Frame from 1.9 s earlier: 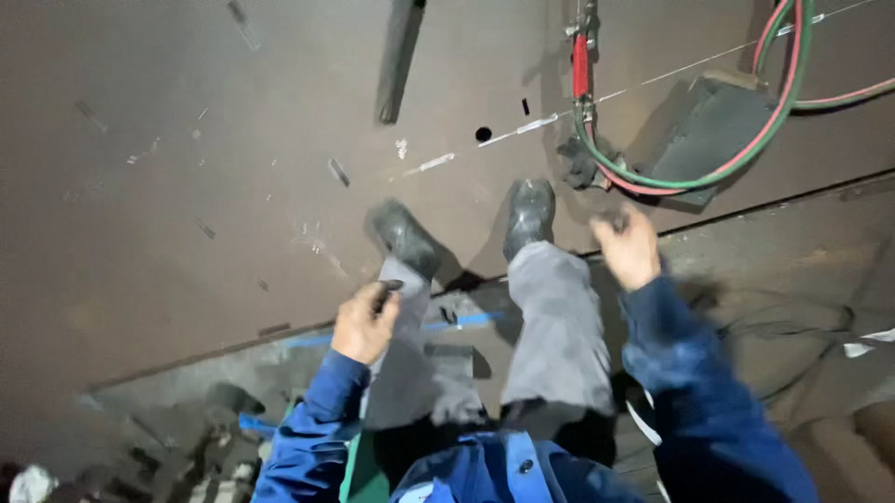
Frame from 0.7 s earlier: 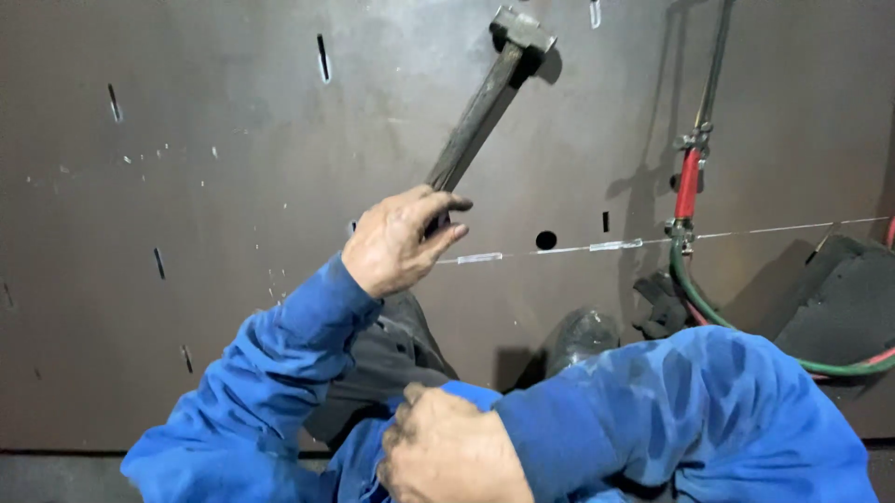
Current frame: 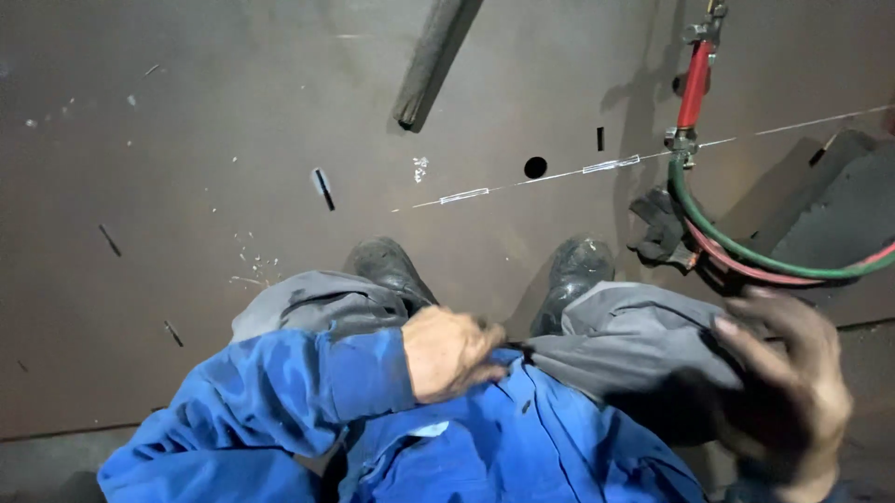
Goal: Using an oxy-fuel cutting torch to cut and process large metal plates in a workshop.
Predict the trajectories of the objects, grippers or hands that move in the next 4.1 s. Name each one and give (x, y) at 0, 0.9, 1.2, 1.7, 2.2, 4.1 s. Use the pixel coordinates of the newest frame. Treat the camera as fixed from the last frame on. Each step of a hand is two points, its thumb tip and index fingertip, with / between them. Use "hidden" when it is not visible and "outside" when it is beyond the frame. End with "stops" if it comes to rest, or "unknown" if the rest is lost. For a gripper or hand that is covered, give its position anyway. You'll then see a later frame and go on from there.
red-handled cutting torch with hoses: (705, 34) (705, 34) (705, 34) (705, 34) (705, 34) (822, 220)
left hand: (493, 387)/(495, 352) (449, 270)/(439, 255) (441, 287)/(427, 268) (424, 288)/(408, 276) (421, 223)/(409, 216) unknown
right hand: (681, 378)/(696, 328) (680, 491)/(625, 461) outside/(672, 500) (719, 474)/(711, 453) (678, 461)/(645, 442) (785, 225)/(842, 211)

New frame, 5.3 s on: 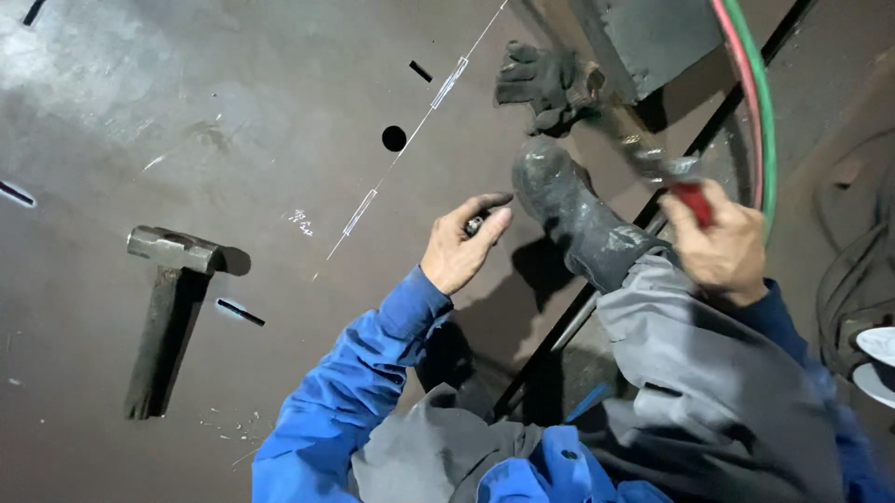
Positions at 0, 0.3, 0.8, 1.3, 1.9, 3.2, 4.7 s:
red-handled cutting torch with hoses: (664, 170) (691, 149) (531, 72) (520, 154) (503, 189) (506, 154) outside
small dark red lighter: (478, 221) (526, 219) (475, 126) hidden hidden hidden (521, 149)
dark work glove with orange cuff: (548, 84) (548, 84) (548, 84) (548, 84) outside outside outside
left hand: (504, 212)/(507, 199) (557, 226)/(556, 192) (499, 108)/(484, 74) (489, 142)/(510, 152) (468, 185)/(484, 185) (485, 136)/(502, 147) (546, 138)/(526, 143)
right hand: (669, 202)/(676, 178) (691, 183)/(702, 166) (579, 127)/(573, 88) (638, 49)/outside outside (671, 11)/outside (527, 28)/(531, 28)

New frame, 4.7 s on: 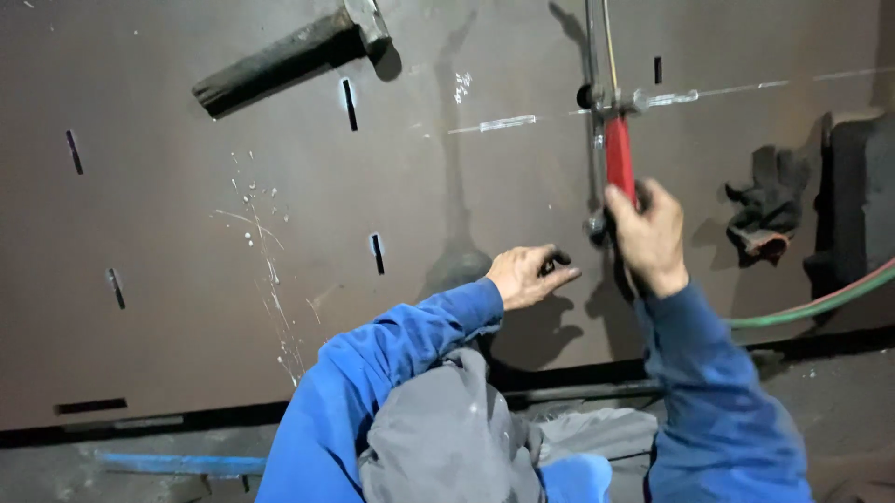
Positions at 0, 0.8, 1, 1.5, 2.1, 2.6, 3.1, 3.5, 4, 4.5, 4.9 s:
red-handled cutting torch with hoses: (613, 105) outside outside (603, 250) (667, 348) (617, 350) (625, 317) (624, 328) (632, 349) (629, 355) (621, 346)
small dark red lighter: (551, 264) hidden hidden hidden hidden (561, 382) (588, 401) (580, 399) (518, 290) (519, 232) (527, 240)
slim steel chipping hammer: hidden hidden hidden (499, 115) (407, 234) (382, 320) stops
left hand: (573, 272)/(559, 261) (556, 273)/(533, 267) (542, 276)/(521, 270) (507, 179)/(479, 164) (386, 310)/(365, 297) (579, 417)/(560, 377) (606, 427)/(587, 397) (598, 416)/(572, 401) (521, 279)/(525, 266) (517, 217)/(532, 214) (514, 218)/(543, 217)
right hand: (613, 189)/(619, 189) outside (538, 16)/(552, 8) (596, 323)/(607, 311) (666, 375)/(682, 356) (606, 379)/(619, 365) (616, 348)/(621, 342) (610, 347)/(611, 352) (618, 361)/(626, 365) (613, 360)/(624, 363) (609, 354)/(622, 353)

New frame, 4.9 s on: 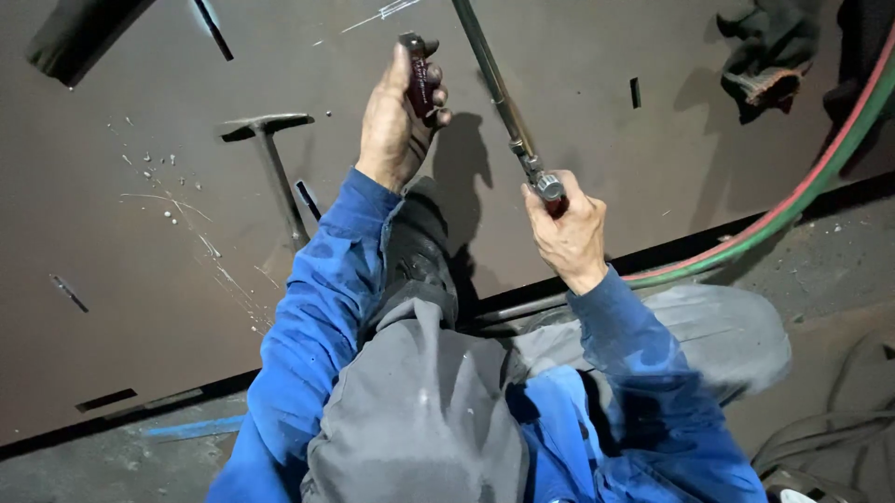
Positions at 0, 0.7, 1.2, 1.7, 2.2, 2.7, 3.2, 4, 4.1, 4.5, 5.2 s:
red-handled cutting torch with hoses: (540, 176) (511, 165) (515, 179) (527, 200) (526, 202) (520, 169) (496, 130) (496, 127) stops
small dark red lighter: (418, 77) (437, 85) (380, 33) (363, 3) (409, 87) (449, 160) (500, 215) (495, 213) (494, 212) stops
left hand: (392, 50)/(431, 44) (466, 82)/(465, 91) (363, 11)/(387, 22) outside outside/(374, 31) (480, 171)/(475, 157) (523, 225)/(499, 241) (521, 227)/(491, 236) (520, 227)/(493, 234) (520, 223)/(492, 232) (518, 219)/(491, 228)
right hand: (528, 188)/(542, 184) (515, 182)/(529, 171) (509, 200)/(530, 175) (515, 220)/(536, 198) (513, 220)/(530, 202) (517, 186)/(530, 177) (493, 159)/(497, 160) (490, 154)/(498, 155) (491, 152)/(504, 149) (483, 151)/(497, 136) (479, 150)/(495, 130)

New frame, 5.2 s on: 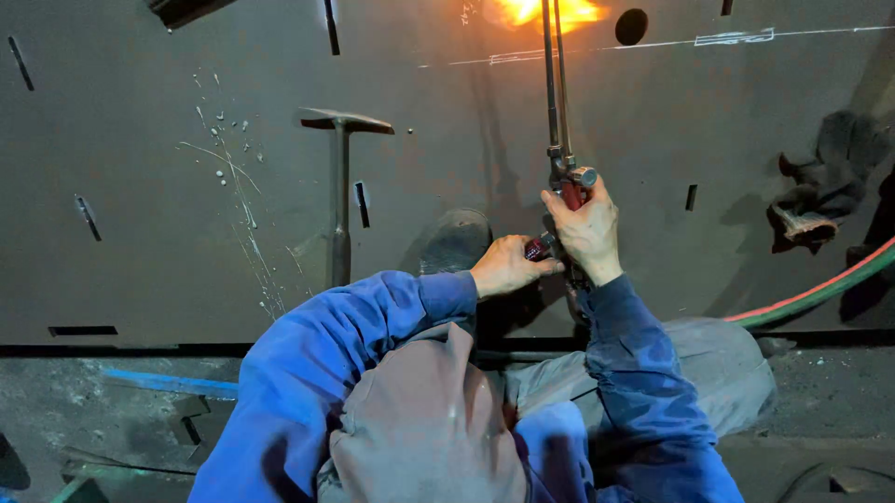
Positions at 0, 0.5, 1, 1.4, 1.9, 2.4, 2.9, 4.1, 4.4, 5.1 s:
red-handled cutting torch with hoses: (566, 173) (568, 172) (578, 172) (576, 172) (578, 176) (580, 174) (586, 168) (563, 236) (559, 248) (619, 170)
small dark red lighter: (538, 247) (538, 243) (543, 249) (543, 249) (544, 250) (559, 248) hidden hidden hidden hidden
left hand: (559, 267)/(529, 268) (560, 266)/(528, 265) (563, 267)/(522, 277) (562, 270)/(523, 274) (565, 273)/(526, 273) (575, 279)/(560, 265) (676, 456)/(691, 439) outside outside outside
right hand: (548, 193)/(567, 181) (554, 193)/(566, 197) (554, 193)/(571, 192) (554, 193)/(570, 194) (556, 197)/(570, 197) (560, 196)/(575, 196) (570, 192)/(586, 186) unknown

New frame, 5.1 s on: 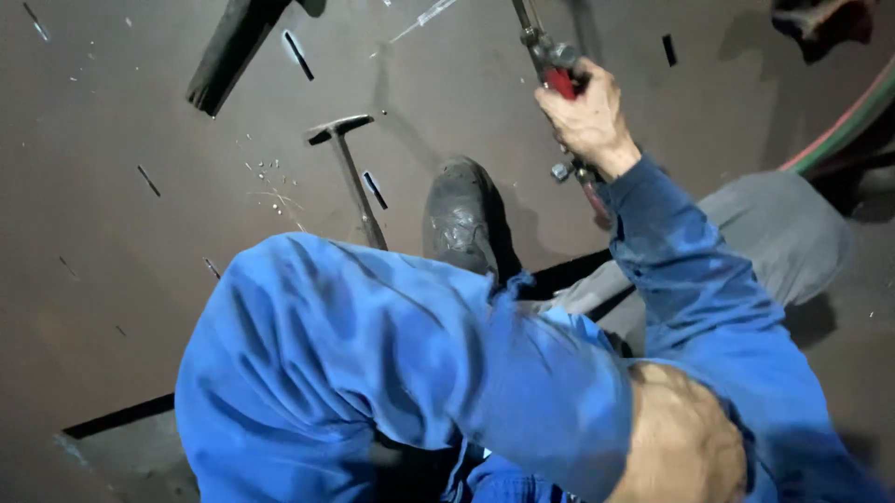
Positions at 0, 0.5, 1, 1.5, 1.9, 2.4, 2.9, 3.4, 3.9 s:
red-handled cutting torch with hoses: (548, 53) (560, 124) (561, 113) (530, 128) (519, 130) (510, 134) (543, 144) stops
dark work glove with orange cuff: (822, 22) (822, 22) (822, 22) (822, 22) outside hidden hidden hidden hidden
left hand: (689, 500)/(683, 491) (734, 421)/(730, 408) (585, 139)/(573, 61) (551, 150)/(544, 112) (539, 150)/(533, 114) (530, 150)/(526, 115) (546, 147)/(538, 112) (549, 156)/(538, 123) (549, 155)/(539, 124)
right hand: (544, 98)/(557, 89) (550, 144)/(570, 139) (558, 144)/(566, 130) (715, 10)/outside outside (764, 50)/(800, 34) (554, 217)/(564, 211) (549, 221)/(558, 221) (549, 222)/(560, 223)

